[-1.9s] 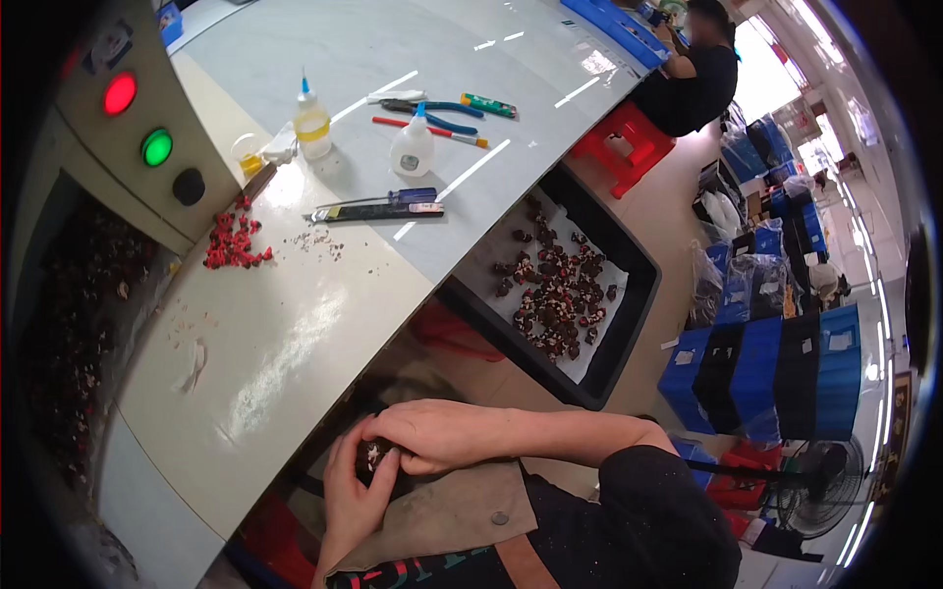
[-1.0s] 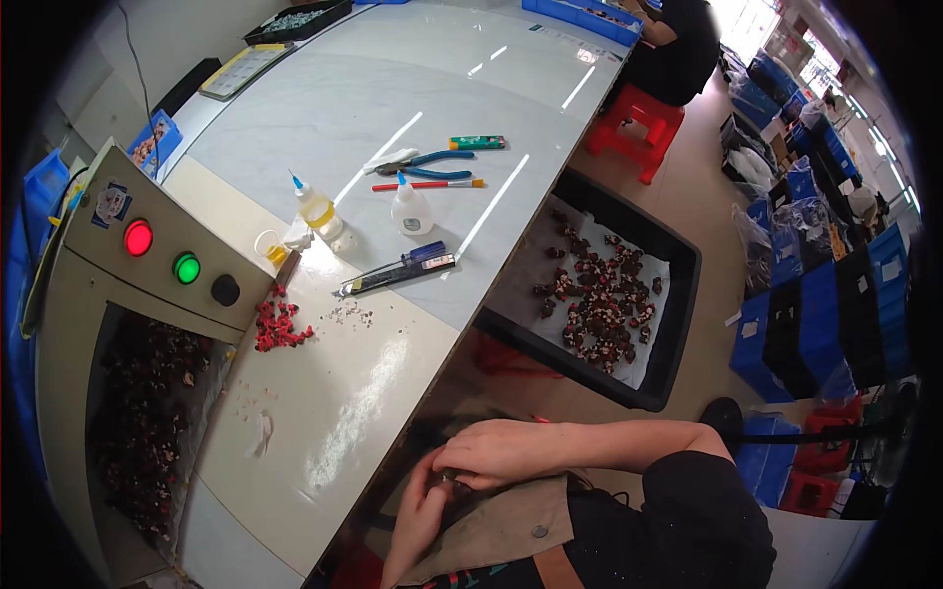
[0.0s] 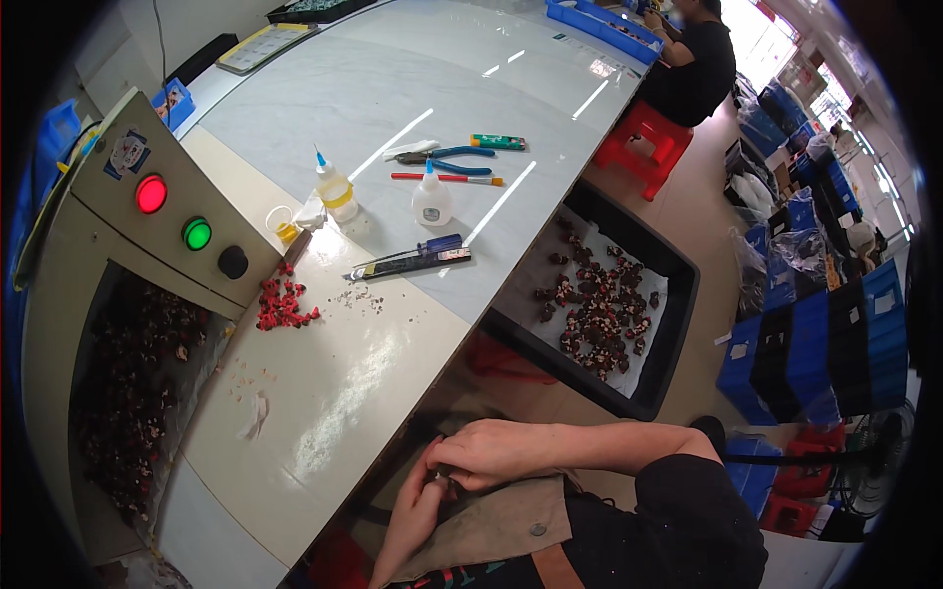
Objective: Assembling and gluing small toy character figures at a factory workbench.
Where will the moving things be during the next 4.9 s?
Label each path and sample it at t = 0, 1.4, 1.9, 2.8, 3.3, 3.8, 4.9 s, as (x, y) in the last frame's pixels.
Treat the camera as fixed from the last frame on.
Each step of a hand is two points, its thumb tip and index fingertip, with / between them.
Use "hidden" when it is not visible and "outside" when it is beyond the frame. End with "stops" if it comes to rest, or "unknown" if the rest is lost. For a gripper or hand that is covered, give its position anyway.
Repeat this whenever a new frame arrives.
small brown toy figure with red bow: (442, 477) (414, 500) (421, 496) (421, 499) (412, 505) (405, 502) (401, 501)
white glue bottle with blue nozzle: (430, 199) (430, 199) (430, 199) (430, 199) (430, 199) (436, 200) (472, 456)
left hand: (440, 482)/(439, 443) (399, 504)/(412, 462) (401, 502)/(424, 472) (397, 503)/(430, 477) (401, 518)/(416, 483) (424, 517)/(394, 479) (384, 513)/(412, 475)
right hand: (456, 477)/(437, 466) (442, 495)/(411, 482) (442, 493)/(414, 479) (435, 506)/(405, 488) (499, 345)/(476, 317) (422, 221)/(427, 203) (481, 487)/(473, 442)

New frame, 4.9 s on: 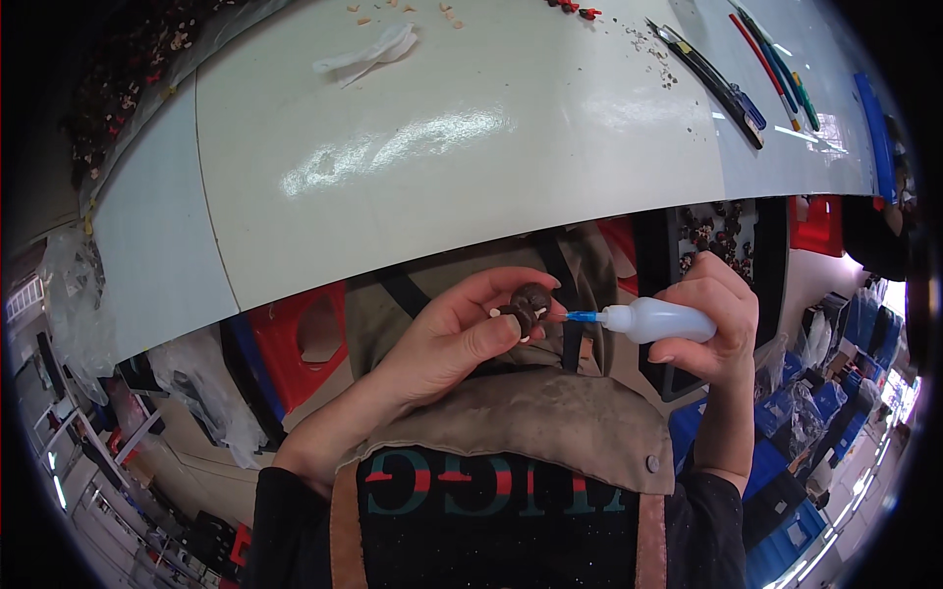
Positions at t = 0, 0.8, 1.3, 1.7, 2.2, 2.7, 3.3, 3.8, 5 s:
small brown toy figure with red bow: (526, 309) (520, 308) (522, 307) (527, 306) (528, 306) (532, 311) (533, 311) (538, 314) (549, 327)
white glue bottle with blue nozzle: (653, 320) (645, 323) (645, 326) (643, 329) (644, 328) (654, 332) (641, 332) (641, 334) (655, 336)
left hand: (514, 321)/(545, 279) (525, 340)/(536, 268) (534, 346)/(533, 264) (535, 346)/(534, 269) (539, 350)/(533, 269) (543, 357)/(535, 272) (545, 356)/(535, 273) (550, 358)/(537, 280) (567, 374)/(562, 298)

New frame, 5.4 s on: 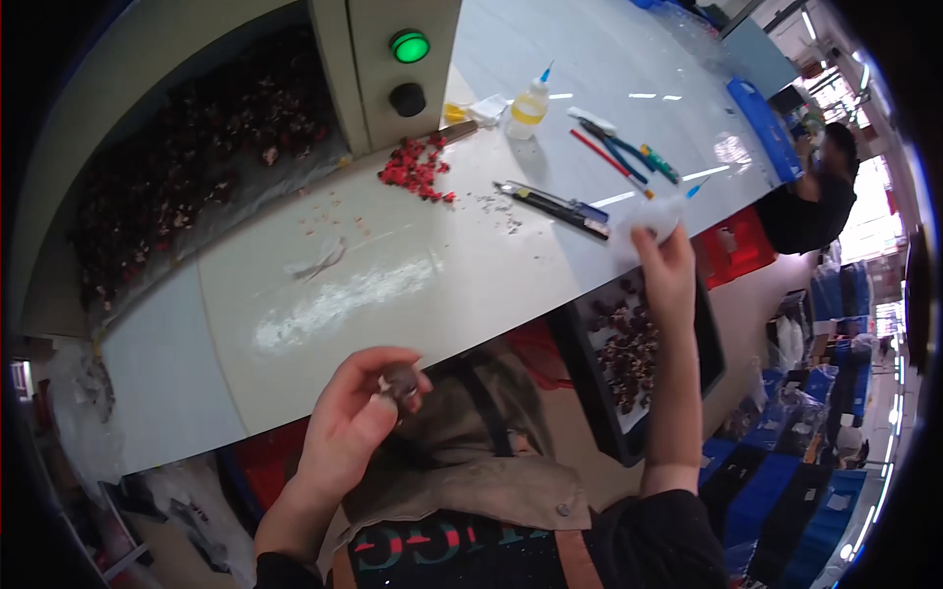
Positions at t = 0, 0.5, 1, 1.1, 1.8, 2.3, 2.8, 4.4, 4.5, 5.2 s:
small brown toy figure with red bow: (398, 389) (399, 321) (406, 312) (406, 309) (415, 304) (420, 318) (427, 313) (407, 324) (420, 309) (425, 305)
white glue bottle with blue nozzle: (650, 225) (623, 188) stops
left hand: (396, 401)/(411, 356) (376, 308)/(420, 303) (385, 295)/(421, 296) (382, 291)/(419, 295) (396, 277)/(427, 294) (404, 296)/(438, 314) (402, 280)/(442, 307) (393, 295)/(425, 310) (411, 298)/(442, 314) (402, 277)/(433, 297)
right hand: (637, 231)/(639, 213) (515, 303)/(545, 237) (419, 329)/(413, 279) (418, 329)/(415, 277) (422, 328)/(423, 278) (421, 333)/(420, 293) (419, 330)/(420, 290) (417, 340)/(417, 301) (432, 328)/(433, 286) (440, 328)/(445, 290)

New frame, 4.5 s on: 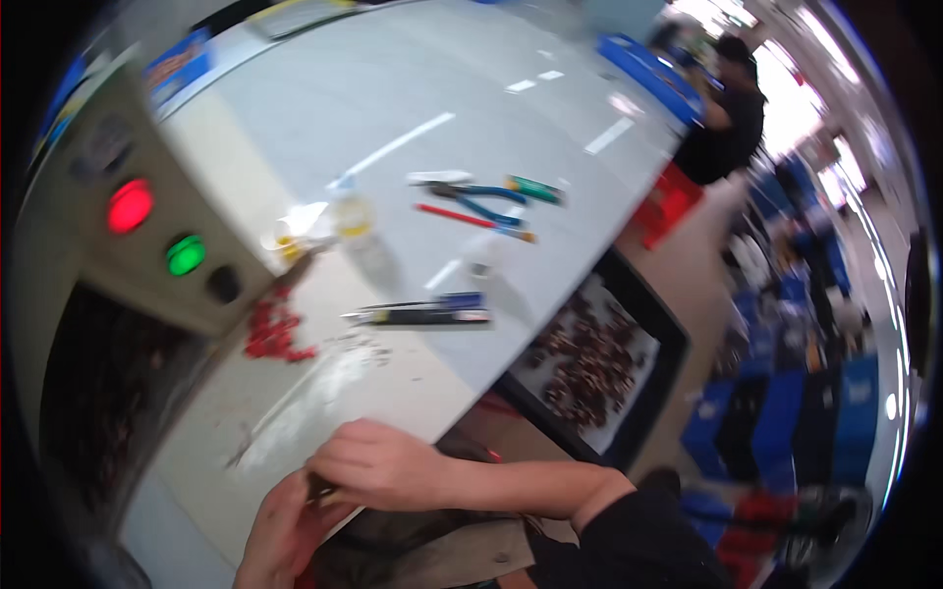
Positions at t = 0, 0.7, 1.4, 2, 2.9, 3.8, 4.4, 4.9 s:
small brown toy figure with red bow: (320, 484) (321, 482) (330, 485) (337, 489) (317, 495) (323, 509) (289, 519) (279, 518)
left hand: (307, 481)/(344, 472) (290, 470)/(328, 464) (294, 478)/(333, 473) (299, 485)/(344, 499) (280, 476)/(328, 470) (285, 479)/(344, 483) (247, 494)/(306, 490) (248, 502)/(286, 493)
right hand: (339, 493)/(319, 466) (342, 495)/(329, 466) (330, 495)/(310, 473) (346, 491)/(333, 471) (338, 510)/(295, 475) (345, 527)/(299, 494) (313, 538)/(266, 509) (305, 540)/(260, 509)

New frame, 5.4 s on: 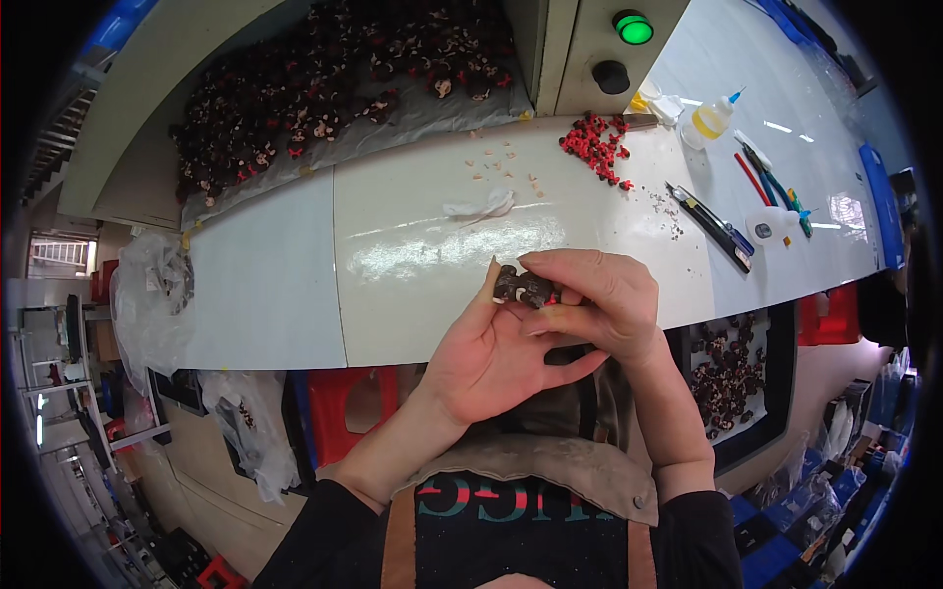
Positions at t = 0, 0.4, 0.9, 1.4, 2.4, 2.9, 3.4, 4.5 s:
small brown toy figure with red bow: (525, 287) (521, 287) (501, 266) (532, 268) (546, 289) (540, 293) (539, 304) (551, 303)
left hand: (491, 269)/(563, 268) (484, 267)/(542, 268) (458, 255)/(529, 240) (487, 252)/(551, 241) (554, 319)/(536, 255) (551, 322)/(536, 247) (560, 330)/(550, 255) (562, 322)/(557, 261)
right hand: (527, 323)/(532, 258) (535, 332)/(547, 257) (604, 285)/(613, 278) (590, 290)/(598, 276) (575, 301)/(564, 261) (569, 303)/(560, 264) (559, 319)/(556, 269) (568, 321)/(569, 270)

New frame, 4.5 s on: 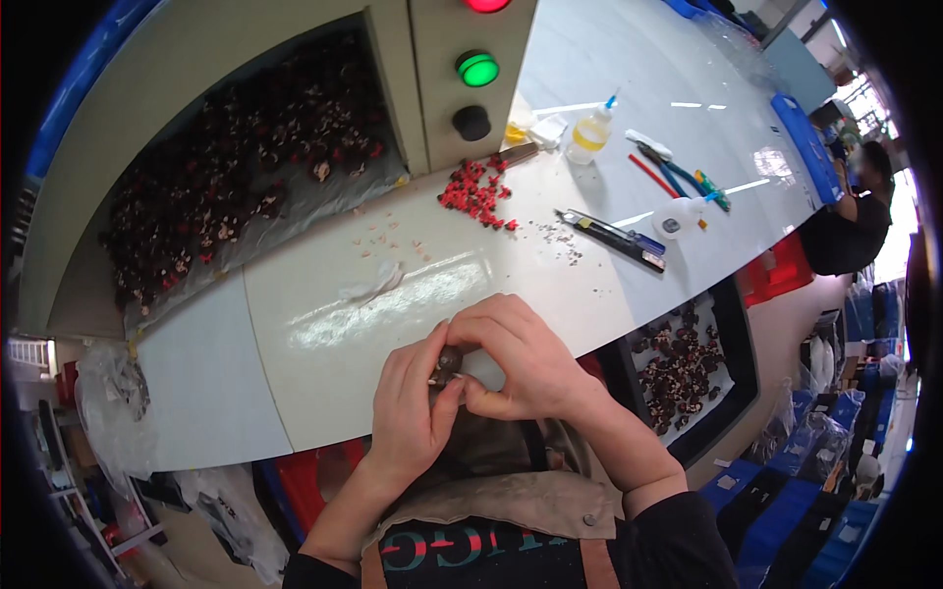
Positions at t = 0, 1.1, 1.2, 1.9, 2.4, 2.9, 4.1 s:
small brown toy figure with red bow: (446, 367) (393, 379) (384, 383) (416, 375) (400, 387) (389, 388) (396, 370)
small screwdriver with dark blue handle: (629, 234) (629, 234) (629, 234) (629, 234) (610, 228) (601, 281) (465, 385)
left hand: (462, 381)/(442, 327) (401, 391)/(405, 354) (372, 379)/(403, 359) (371, 342)/(441, 343) (377, 372)/(421, 344) (369, 372)/(410, 341) (367, 355)/(402, 328)
right hand: (469, 378)/(454, 334) (711, 166)/(707, 163) (706, 171)/(703, 169) (636, 241)/(631, 228) (614, 230)/(606, 216) (591, 298)/(571, 281) (468, 396)/(438, 378)

